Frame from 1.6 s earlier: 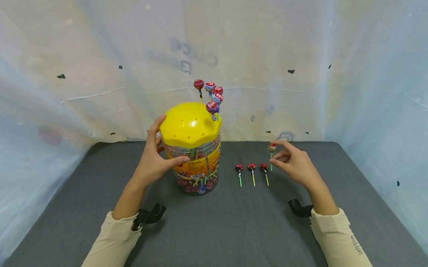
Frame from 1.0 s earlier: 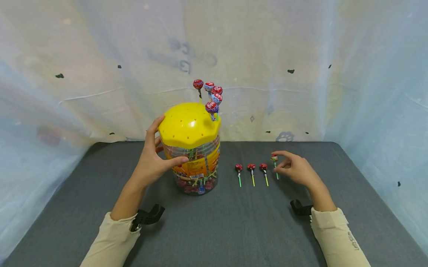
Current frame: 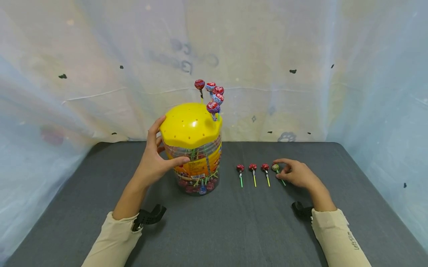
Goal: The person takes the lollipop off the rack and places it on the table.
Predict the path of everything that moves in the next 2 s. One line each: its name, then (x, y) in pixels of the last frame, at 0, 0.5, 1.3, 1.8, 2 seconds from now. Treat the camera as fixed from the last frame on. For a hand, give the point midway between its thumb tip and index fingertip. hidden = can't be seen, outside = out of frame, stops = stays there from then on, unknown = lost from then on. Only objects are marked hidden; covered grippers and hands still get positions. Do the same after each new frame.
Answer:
left hand: (173, 138) (173, 138) (170, 137) (182, 136) (181, 138)
right hand: (273, 170) (274, 169) (271, 152) (266, 149) (261, 140)

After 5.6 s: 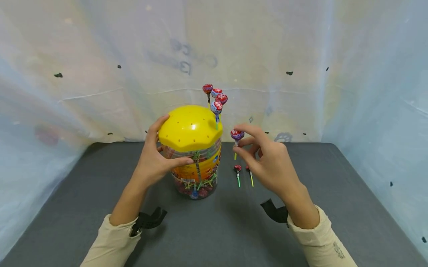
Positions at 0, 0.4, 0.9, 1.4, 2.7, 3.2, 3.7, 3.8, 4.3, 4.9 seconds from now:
purple lollipop with yellow stick: (237, 139) (247, 148) (262, 146) (269, 145) (288, 153) (287, 160) (287, 168) stops
right hand: (233, 141) (244, 151) (258, 147) (266, 146) (284, 152) (284, 160) (283, 167) stops

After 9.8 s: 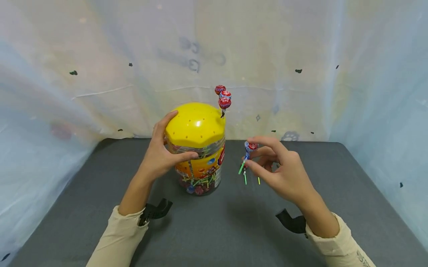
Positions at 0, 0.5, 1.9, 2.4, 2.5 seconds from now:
blue and red lollipop with green stick: (248, 151) (251, 175) (248, 190) stops
right hand: (246, 154) (247, 176) (243, 192) (243, 188) (242, 187)

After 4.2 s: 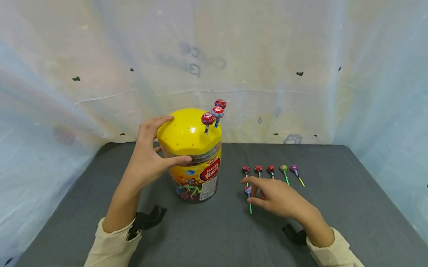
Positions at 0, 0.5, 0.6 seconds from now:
right hand: (242, 194) (228, 164) (222, 150)

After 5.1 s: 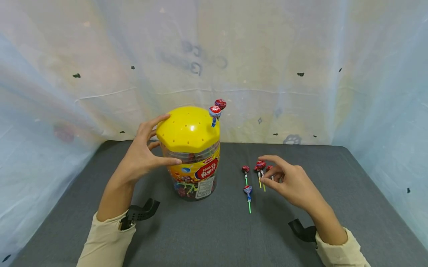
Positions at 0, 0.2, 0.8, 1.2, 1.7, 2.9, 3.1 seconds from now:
red lollipop with yellow stick: (261, 169) (261, 169) (262, 184) (263, 188) (263, 193) stops
right hand: (257, 171) (257, 173) (258, 186) (260, 189) (259, 193) (243, 164) (231, 138)

